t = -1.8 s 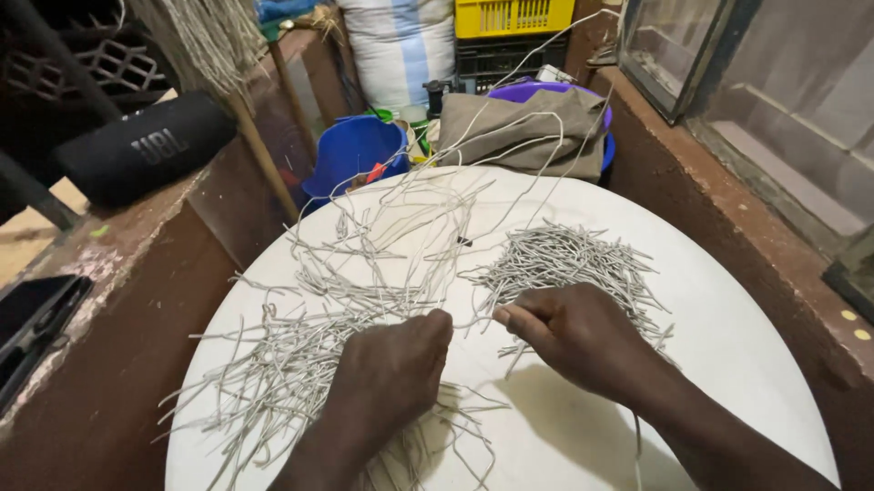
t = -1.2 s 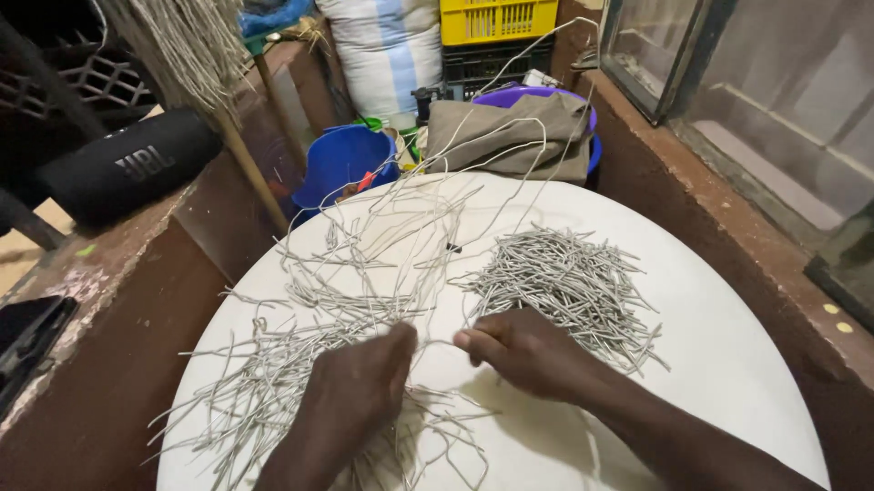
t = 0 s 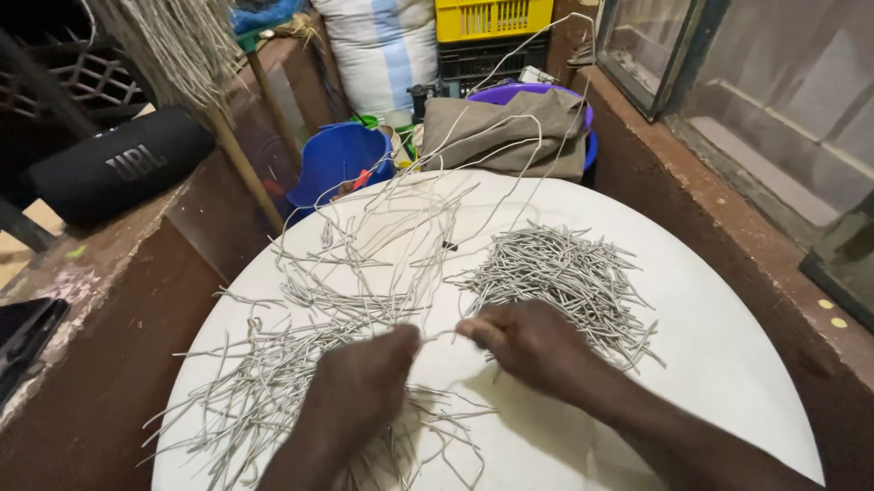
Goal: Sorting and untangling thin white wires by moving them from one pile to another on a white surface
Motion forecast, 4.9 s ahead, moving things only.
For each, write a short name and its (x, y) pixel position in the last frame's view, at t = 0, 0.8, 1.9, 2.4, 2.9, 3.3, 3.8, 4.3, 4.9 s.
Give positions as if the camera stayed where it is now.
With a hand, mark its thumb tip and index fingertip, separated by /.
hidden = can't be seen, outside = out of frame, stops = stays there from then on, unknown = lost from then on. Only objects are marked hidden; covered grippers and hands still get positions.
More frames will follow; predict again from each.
thin white-grey wire: (448, 333) (464, 338) (460, 343) (461, 341) (463, 353) (456, 336) (463, 341) (452, 358) (450, 350)
left hand: (409, 353)/(413, 345) (428, 364)/(424, 368) (432, 352)/(437, 352) (429, 361)/(423, 381) (432, 376)/(440, 371) (433, 364)/(425, 371) (435, 370)/(434, 373) (438, 369)/(429, 371) (430, 359)/(418, 368)
right hand: (460, 330)/(479, 363) (480, 330)/(509, 355) (469, 358)/(452, 318) (480, 333)/(481, 363) (477, 339)/(481, 381) (471, 332)/(482, 368) (479, 331)/(485, 367) (470, 360)/(493, 367) (464, 358)/(483, 364)

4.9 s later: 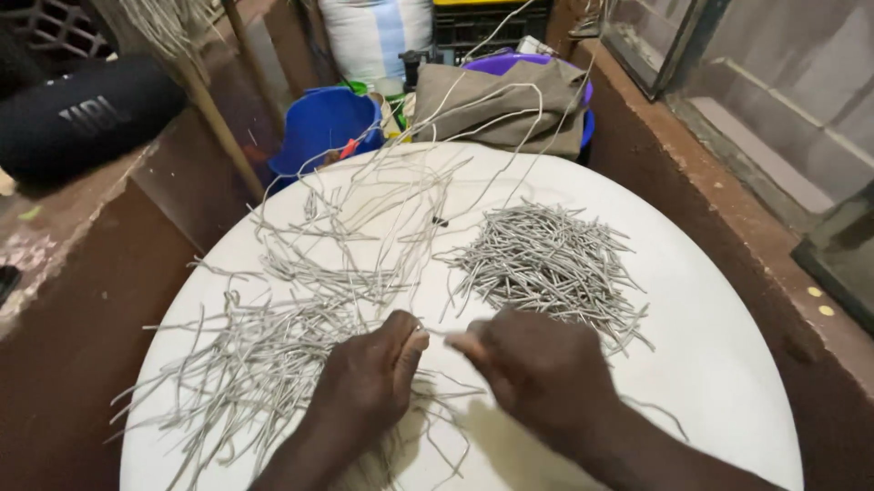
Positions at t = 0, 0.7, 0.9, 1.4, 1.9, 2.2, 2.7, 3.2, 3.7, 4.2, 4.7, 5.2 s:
thin white-grey wire: (440, 334) (440, 325) (456, 331) (620, 305) (520, 243) (460, 277) (471, 283) (514, 285) (518, 292) (468, 313) (475, 327) (437, 329)
left hand: (418, 343)/(405, 352) (418, 364)/(413, 365) (458, 407)/(467, 411) (527, 250)/(529, 243) (482, 248)/(482, 233) (395, 269)/(395, 272) (410, 296)/(416, 289) (447, 351)/(454, 321) (426, 337)/(430, 336) (423, 334)/(433, 333) (434, 343)/(425, 349) (403, 333)/(415, 317)
right hand: (454, 344)/(473, 350) (453, 335)/(460, 349) (476, 313)/(477, 333) (624, 202)/(599, 214) (531, 251)/(536, 276) (495, 301)/(498, 331) (499, 295)/(493, 283) (520, 280)/(522, 279) (493, 294)/(508, 292) (485, 316)/(478, 335) (492, 317)/(529, 338) (455, 333)/(478, 381)

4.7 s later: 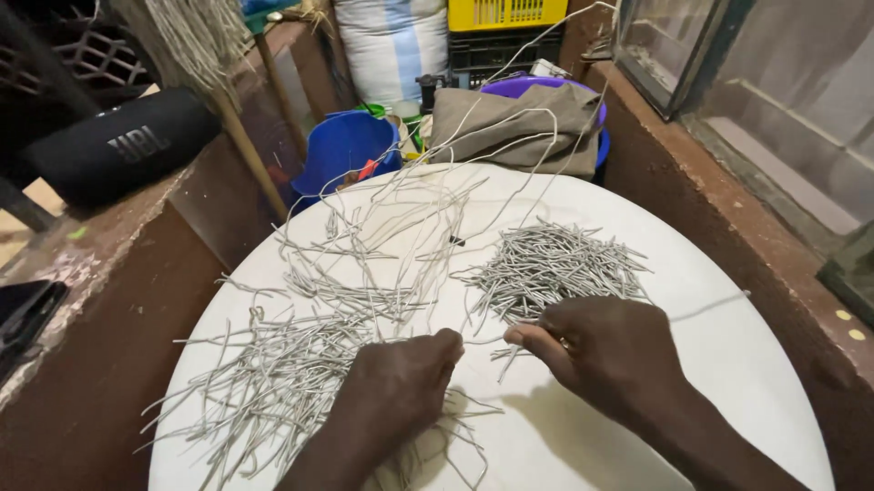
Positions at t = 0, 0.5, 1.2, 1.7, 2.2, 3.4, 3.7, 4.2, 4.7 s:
thin white-grey wire: (494, 340) (457, 341) (476, 347) (478, 333) (457, 333) (471, 326) (510, 350) (597, 250) (537, 295)
left hand: (454, 355)/(445, 360) (424, 344)/(436, 328) (431, 349)/(433, 347) (435, 345)/(440, 335) (425, 336)/(442, 319) (433, 349)/(445, 322) (470, 396)/(487, 379) (529, 308)/(513, 325) (508, 326)/(517, 293)
right hand: (511, 330)/(547, 351) (475, 344)/(497, 393) (493, 341)/(544, 367) (495, 338)/(530, 364) (469, 344)/(496, 386) (492, 344)/(491, 357) (516, 331)/(562, 359) (601, 258)/(598, 251) (547, 307)/(540, 303)

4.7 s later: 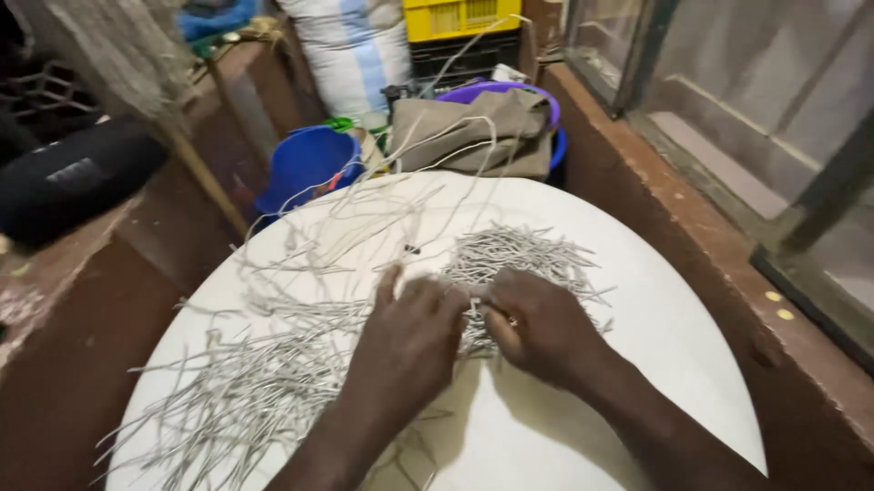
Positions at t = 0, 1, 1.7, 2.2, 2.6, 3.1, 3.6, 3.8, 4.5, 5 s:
thin white-grey wire: (475, 297) (397, 338) (394, 337) (392, 349) (414, 326) (428, 346) (444, 367) (507, 296) (519, 268) (466, 324)
left hand: (450, 330)/(454, 298) (358, 321)/(372, 315) (355, 329)/(376, 319) (354, 333)/(374, 321) (369, 346)/(381, 333) (378, 364)/(392, 354) (406, 388)/(409, 394) (398, 355)/(417, 368) (498, 291)/(496, 272) (462, 340)/(454, 356)
right hand: (486, 309)/(480, 305) (425, 366)/(420, 391) (419, 366)/(410, 386) (410, 376)/(402, 403) (447, 342)/(440, 357) (464, 339)/(460, 340) (470, 342)/(470, 330) (513, 288)/(508, 288) (537, 257)/(533, 261) (478, 318)/(502, 337)

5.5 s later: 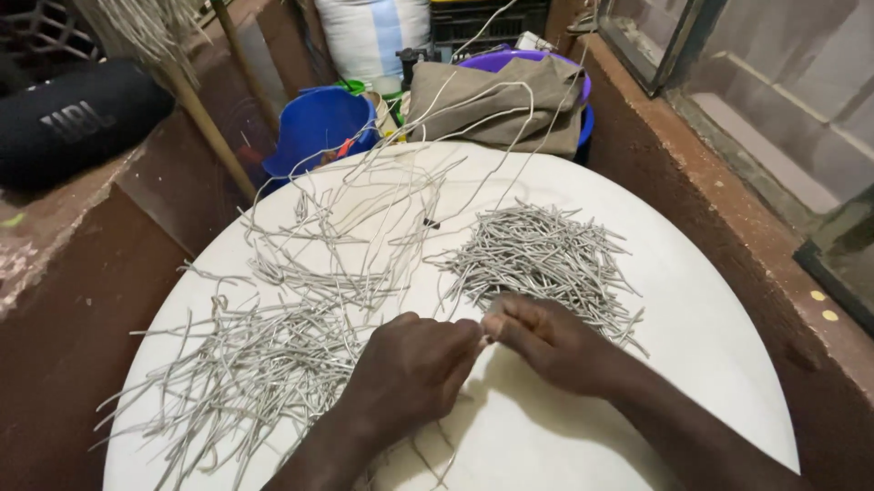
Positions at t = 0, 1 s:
thin white-grey wire: (483, 334) (452, 347)
left hand: (468, 352)/(464, 356) (436, 364)/(444, 350)
right hand: (489, 325)/(492, 348) (458, 338)/(462, 387)

